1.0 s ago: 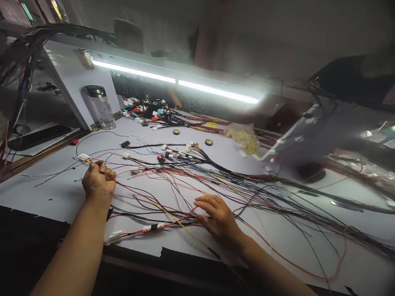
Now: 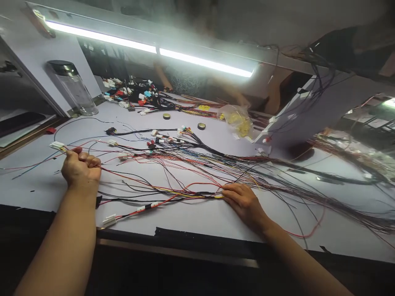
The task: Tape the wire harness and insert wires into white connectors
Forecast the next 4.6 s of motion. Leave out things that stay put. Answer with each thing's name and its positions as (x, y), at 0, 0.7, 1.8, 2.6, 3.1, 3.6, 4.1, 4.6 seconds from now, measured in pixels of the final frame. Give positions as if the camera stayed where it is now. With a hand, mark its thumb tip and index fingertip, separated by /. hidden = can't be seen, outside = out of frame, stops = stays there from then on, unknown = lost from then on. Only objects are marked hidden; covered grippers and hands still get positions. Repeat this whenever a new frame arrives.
wire bundle with white connector: (99, 168) (92, 163) (69, 164) (63, 178) (60, 186) (86, 168) (97, 168) (101, 164)
left hand: (73, 152)/(78, 150) (62, 145)/(62, 148) unknown
right hand: (227, 199)/(222, 192) (142, 183)/(142, 177) (189, 201)/(193, 193) (181, 164)/(181, 165) (161, 206)/(160, 204) (97, 173)/(107, 152) (124, 190)/(120, 196) (159, 123)/(158, 124)

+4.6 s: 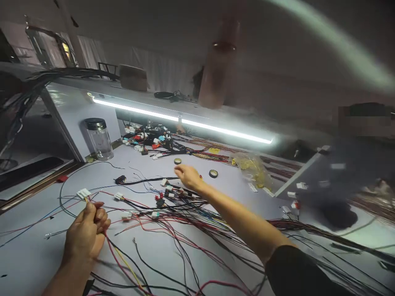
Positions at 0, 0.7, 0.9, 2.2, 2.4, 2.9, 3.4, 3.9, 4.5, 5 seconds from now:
wire bundle with white connector: (106, 235) (109, 228) (106, 233) (98, 258) (96, 258) (95, 272) (94, 273) (102, 264) (106, 262) (109, 261)
black tape roll: (178, 161) (165, 177) (151, 237) (153, 256) (153, 256) (153, 256) (154, 239) (128, 243) (113, 235) (131, 227)
left hand: (101, 199)/(105, 205) (106, 201)/(112, 199) (106, 202)/(112, 198) (102, 218)/(112, 216) (100, 221)/(107, 222) (99, 227)/(107, 229) (97, 229)/(104, 230) (107, 225)/(116, 224) (117, 223)/(116, 225) (117, 223)/(123, 216)
right hand: (176, 176)/(174, 176) (164, 180)/(161, 177) (154, 238)/(149, 243) (83, 188)/(91, 197) (76, 204)/(84, 216) (152, 229)/(151, 229) (154, 239)/(160, 240) (144, 240)/(136, 241) (122, 245)/(117, 231) (140, 212)/(138, 221)

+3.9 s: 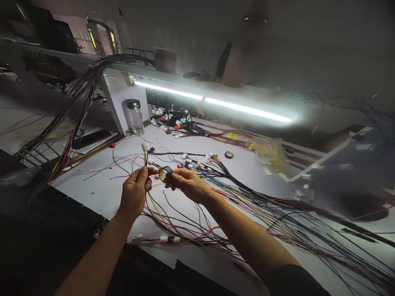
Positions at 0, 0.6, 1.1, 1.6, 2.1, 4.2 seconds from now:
wire bundle with white connector: (147, 189) (149, 188) (151, 188) (154, 187) (155, 187) (156, 182)
black tape roll: (165, 174) (156, 168) (165, 167) (166, 169) (172, 167) (248, 171)
black tape roll: (229, 155) (229, 155) (229, 155) (229, 155) (229, 155) (206, 146)
left hand: (149, 167)/(153, 170) (155, 167)/(153, 170) (155, 167)/(157, 166) (167, 174)/(165, 165) (166, 174)/(165, 167) (153, 158)/(157, 161)
right hand: (174, 176)/(167, 179) (160, 177)/(155, 172) (170, 161)/(167, 170) (168, 164)/(165, 172) (176, 162)/(170, 168) (212, 150)/(209, 152)

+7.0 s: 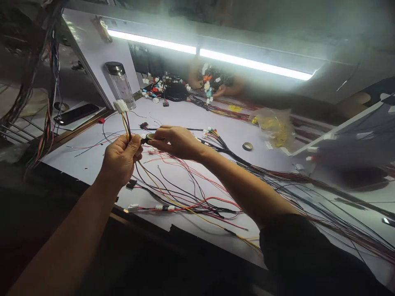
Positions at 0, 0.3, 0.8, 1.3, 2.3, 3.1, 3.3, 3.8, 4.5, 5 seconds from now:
wire bundle with white connector: (135, 162) (137, 169) (121, 163) (124, 163) (129, 156) (135, 156) (139, 157) (145, 156) (137, 160) (137, 161)
black tape roll: (150, 138) (150, 151) (176, 145) (184, 143) (139, 133) (139, 86) (136, 93) (159, 94) (151, 145) (148, 148)
left hand: (143, 139)/(140, 146) (143, 145)/(142, 150) (108, 135)/(117, 140) (119, 134)/(123, 133) (126, 130)/(132, 134) (145, 140)/(149, 141) (151, 142)/(154, 144) (154, 142)/(155, 141) (140, 145)/(148, 142) (136, 142)/(146, 141)
right hand: (150, 145)/(156, 149) (149, 150)/(158, 157) (179, 147)/(183, 159) (187, 142)/(190, 156) (138, 129)/(151, 144) (131, 90)/(143, 104) (130, 98)/(141, 105) (157, 92)/(160, 105) (148, 144)/(153, 154) (151, 149)/(154, 161)

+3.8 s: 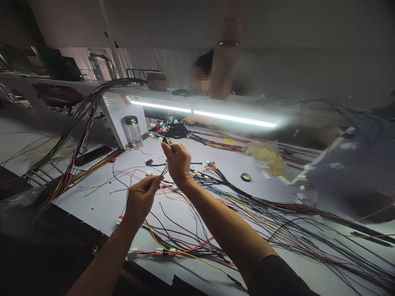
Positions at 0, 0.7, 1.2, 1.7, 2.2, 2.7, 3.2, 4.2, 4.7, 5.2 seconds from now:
wire bundle with white connector: (153, 192) (146, 197) (146, 198) (148, 198) (153, 196) (153, 197) (150, 202) (165, 206) (170, 208) (153, 208)
black tape roll: (167, 142) (158, 182) (156, 185) (158, 186) (163, 185) (161, 187) (161, 186) (176, 197) (181, 195) (149, 182)
left hand: (162, 179)/(162, 178) (150, 183)/(156, 179) (147, 181)/(155, 178) (147, 181)/(158, 180) (158, 185)/(163, 190) (158, 185)/(157, 187) (158, 188)/(157, 191) (173, 197)/(172, 199) (179, 197)/(177, 199) (160, 192)/(154, 191)
right hand: (165, 142)/(167, 149) (157, 182)/(160, 190) (159, 186)/(161, 196) (157, 185)/(160, 195) (163, 184)/(162, 196) (162, 188)/(163, 199) (160, 194)/(160, 194) (167, 191)/(173, 194) (174, 199)/(172, 196) (150, 192)/(150, 184)

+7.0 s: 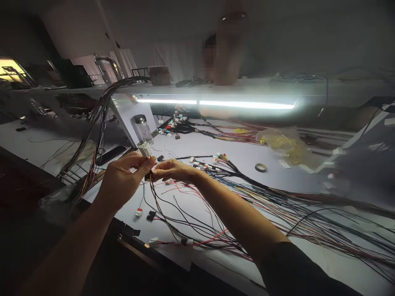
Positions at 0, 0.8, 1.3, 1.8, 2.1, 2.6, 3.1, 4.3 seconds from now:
wire bundle with white connector: (151, 181) (141, 172) (146, 174) (145, 182) (150, 183) (146, 188) (143, 192) (143, 192)
black tape roll: (149, 174) (134, 172) (141, 177) (132, 198) (158, 185) (159, 182) (142, 195) (131, 208)
left hand: (154, 161)/(153, 166) (138, 143)/(138, 148) (141, 148)/(142, 153) (145, 156)/(145, 159) (142, 163)/(143, 166) (137, 165)/(139, 170) (136, 165)/(138, 170) (143, 179)/(144, 181)
right hand: (149, 174)/(152, 181) (147, 179)/(148, 177) (135, 191)/(148, 181) (133, 199)/(149, 199) (165, 179)/(173, 185) (166, 175)/(168, 179) (138, 201)/(146, 188) (130, 230)/(120, 225)

